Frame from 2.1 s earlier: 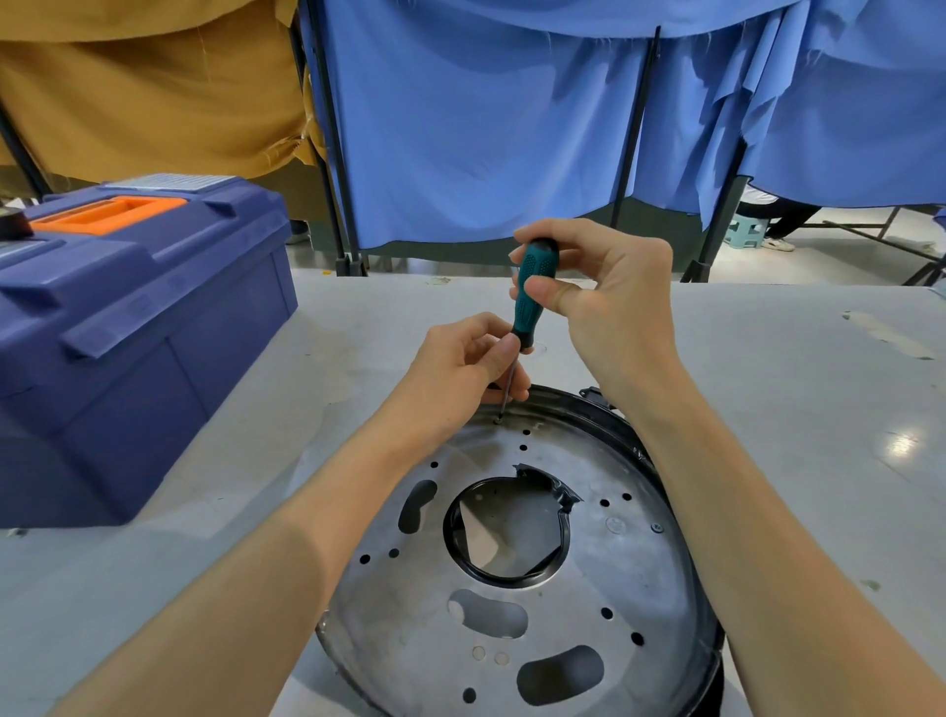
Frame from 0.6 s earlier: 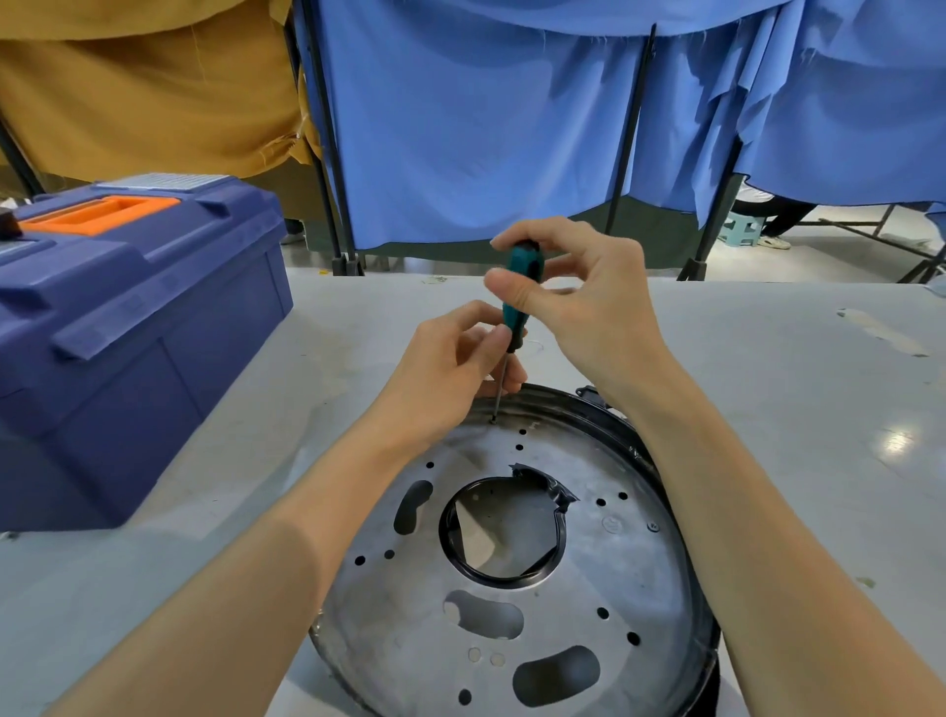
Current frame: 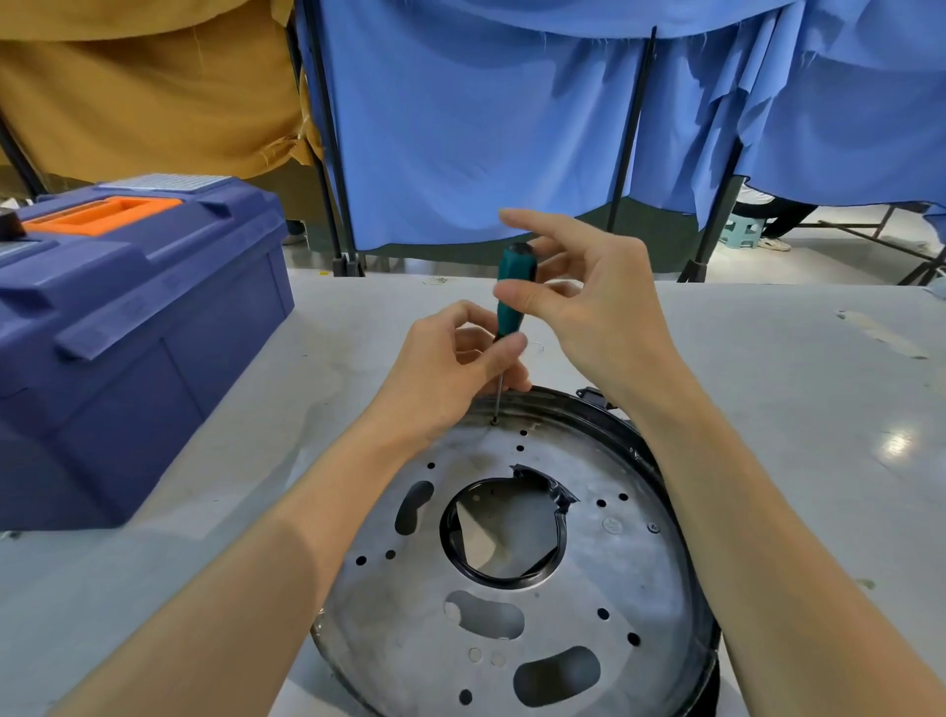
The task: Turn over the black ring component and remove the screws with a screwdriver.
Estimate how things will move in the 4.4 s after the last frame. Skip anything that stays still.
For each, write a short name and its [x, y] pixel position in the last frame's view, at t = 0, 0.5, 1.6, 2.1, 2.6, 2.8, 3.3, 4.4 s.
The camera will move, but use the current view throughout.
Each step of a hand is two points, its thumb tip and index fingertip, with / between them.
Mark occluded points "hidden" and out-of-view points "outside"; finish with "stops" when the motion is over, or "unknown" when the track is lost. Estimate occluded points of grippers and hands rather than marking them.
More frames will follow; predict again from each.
teal-handled screwdriver: [510, 315] [498, 318] [509, 314] [523, 314] [516, 311] [523, 310] [520, 309] [555, 282]
left hand: [516, 337]/[510, 341] [523, 355]/[484, 347] [508, 414]/[495, 405] [493, 418]/[490, 415] [494, 411]/[485, 414] [495, 411]/[484, 414] [495, 412]/[484, 412] [477, 413]/[485, 404]
right hand: [499, 285]/[499, 223] [503, 300]/[483, 234] [491, 283]/[490, 237] [516, 294]/[514, 231] [498, 284]/[506, 240] [518, 286]/[519, 229] [514, 282]/[514, 233] [558, 254]/[566, 191]

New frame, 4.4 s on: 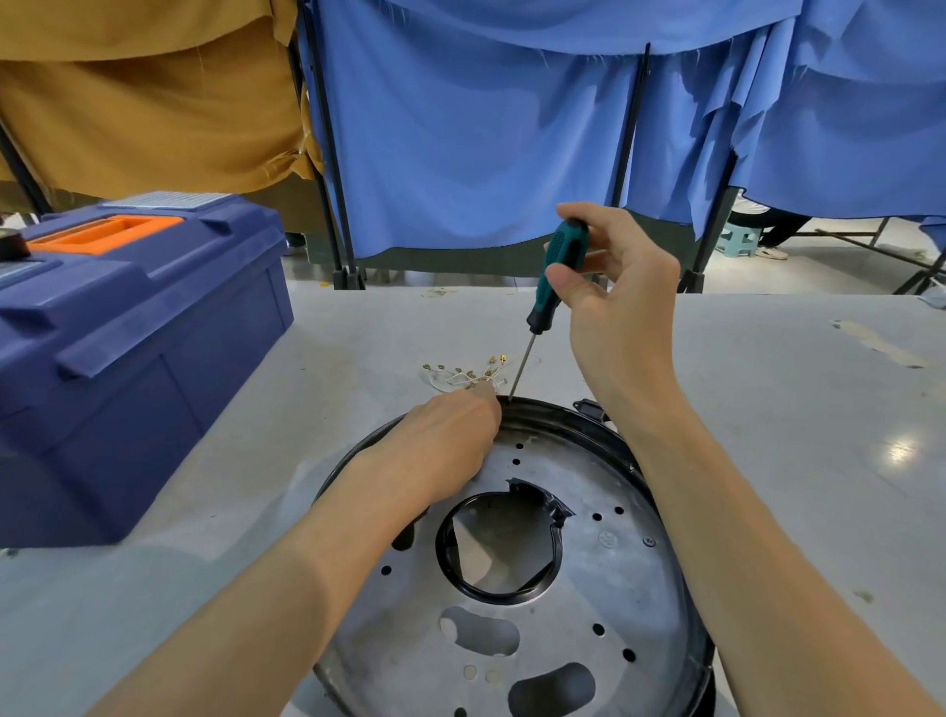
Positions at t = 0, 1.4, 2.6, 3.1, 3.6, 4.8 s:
teal-handled screwdriver: [548, 297] [565, 298] [588, 326] [698, 404] [759, 453] [587, 370]
black ring component with metal plate: [504, 575] [504, 575] [504, 575] [502, 574] [503, 575] [509, 555]
long silver screw: hidden [492, 428] [527, 336] [645, 414] [675, 462] [687, 460]
silver screw: [649, 541] [649, 541] [649, 541] [649, 541] [649, 541] [604, 467]
left hand: [473, 426]/[481, 417] [449, 424]/[480, 412] [507, 322]/[512, 334] [525, 425]/[514, 394] [527, 423]/[520, 383] [507, 400]/[497, 394]
right hand: [551, 270]/[557, 209] [557, 261]/[563, 213] [528, 354]/[536, 351] [666, 427]/[671, 423] [706, 454]/[710, 436] [536, 409]/[576, 395]

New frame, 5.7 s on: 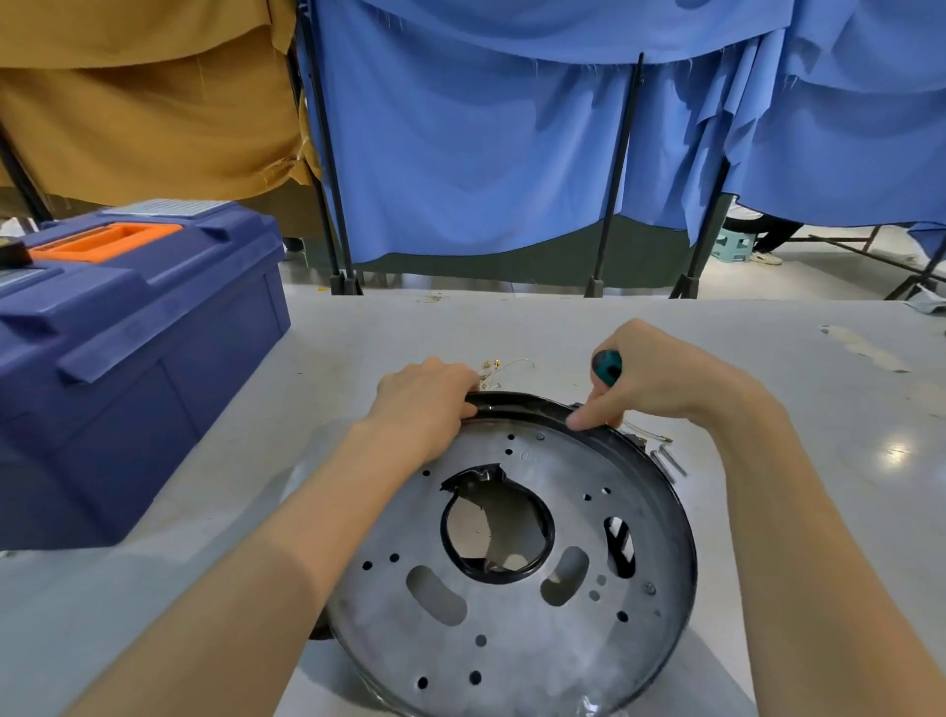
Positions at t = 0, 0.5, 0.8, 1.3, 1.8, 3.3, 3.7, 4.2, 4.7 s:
teal-handled screwdriver: [613, 371] [605, 366] [621, 375] [659, 300] [580, 332] [533, 331] [507, 330] [514, 332] [517, 333]
black ring component with metal plate: [504, 548] [511, 546] [516, 558] stops
silver screw: [540, 438] [513, 429] [503, 434] [497, 436] stops
left hand: [467, 396]/[466, 391] [476, 418]/[476, 382] [450, 425]/[439, 402] [475, 406]/[483, 406] [471, 403]/[486, 395] [528, 350]/[537, 332] [511, 340]/[513, 347] [501, 345]/[520, 343] [505, 344]/[521, 353]
right hand: [568, 421]/[611, 403] [569, 407]/[600, 392] [587, 426]/[620, 404] [663, 218]/[653, 255] [595, 269]/[577, 325] [500, 286]/[533, 320] [490, 305]/[535, 279] [526, 313]/[515, 270] [521, 307]/[510, 265]

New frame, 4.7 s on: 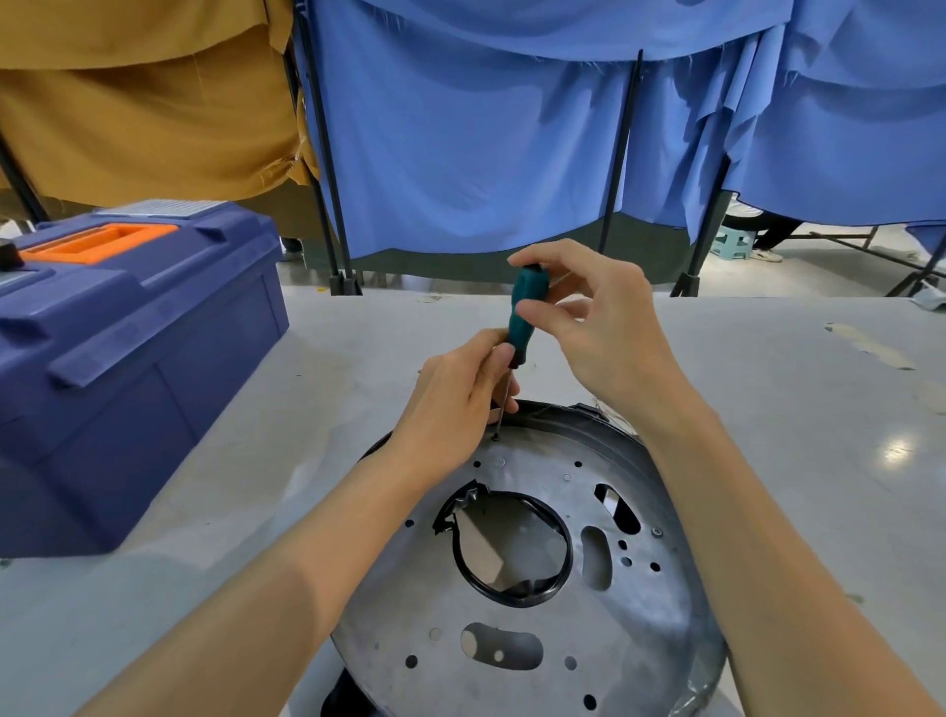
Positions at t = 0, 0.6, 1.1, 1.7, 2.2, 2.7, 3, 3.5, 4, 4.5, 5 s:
left hand: [506, 345]/[522, 354] [512, 345]/[519, 348] [522, 346]/[511, 354] [513, 346]/[518, 356] [520, 349]/[520, 354] [515, 340]/[517, 358] [527, 351]/[498, 362] [530, 353]/[500, 362] [525, 347]/[507, 359] [517, 346]/[516, 355] [521, 349]/[521, 347]
right hand: [523, 307]/[511, 264] [520, 313]/[506, 265] [496, 312]/[486, 263] [518, 311]/[505, 260] [510, 301]/[503, 250] [509, 304]/[489, 253] [492, 307]/[477, 255] [493, 301]/[483, 259] [505, 303]/[490, 260] [516, 306]/[496, 255] [523, 304]/[503, 253]

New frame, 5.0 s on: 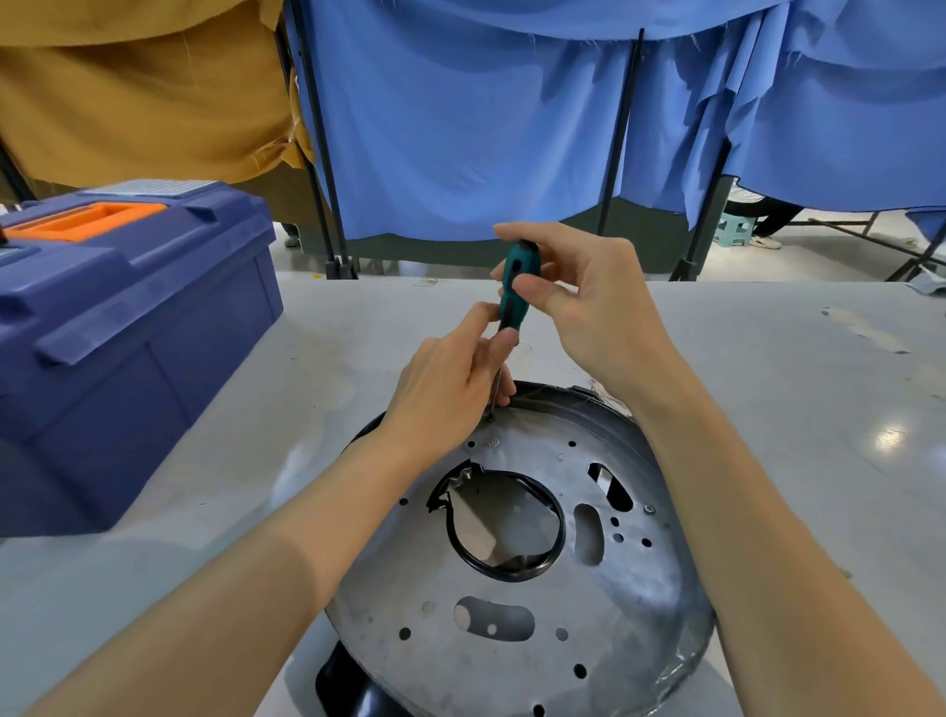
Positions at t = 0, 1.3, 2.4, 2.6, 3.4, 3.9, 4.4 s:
left hand: [515, 328]/[516, 327] [516, 324]/[505, 337] [507, 329]/[513, 329] [523, 333]/[497, 342] [527, 338]/[498, 345] [516, 328]/[506, 339] [505, 326]/[516, 330]
right hand: [517, 282]/[497, 230] [500, 286]/[490, 231] [513, 282]/[493, 243] [491, 284]/[484, 236] [481, 285]/[476, 246] [498, 279]/[493, 221] [509, 284]/[502, 227]

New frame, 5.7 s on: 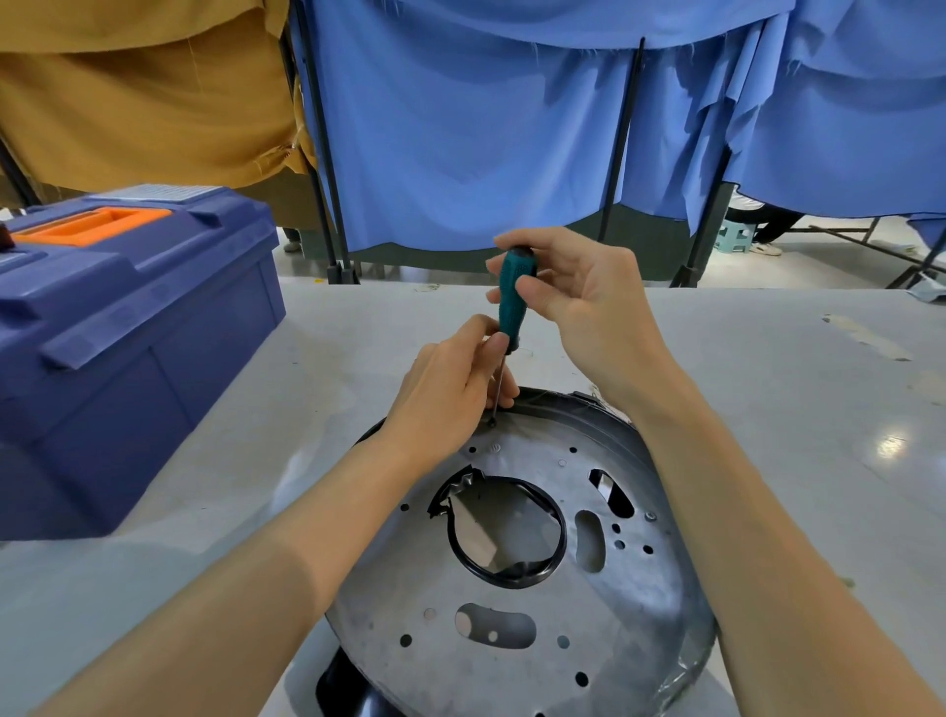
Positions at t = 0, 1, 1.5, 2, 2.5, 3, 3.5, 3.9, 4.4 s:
left hand: [502, 334]/[512, 347] [529, 341]/[506, 340] [515, 330]/[518, 330] [505, 331]/[513, 339] [526, 342]/[505, 337] [521, 333]/[513, 336] [499, 331]/[514, 339] [513, 327]/[513, 346] [504, 331]/[513, 341]
right hand: [524, 284]/[502, 245] [488, 284]/[483, 236] [505, 293]/[504, 240] [518, 282]/[506, 253] [493, 282]/[489, 251] [496, 287]/[494, 243] [502, 287]/[503, 234] [498, 285]/[491, 230] [519, 283]/[506, 238]

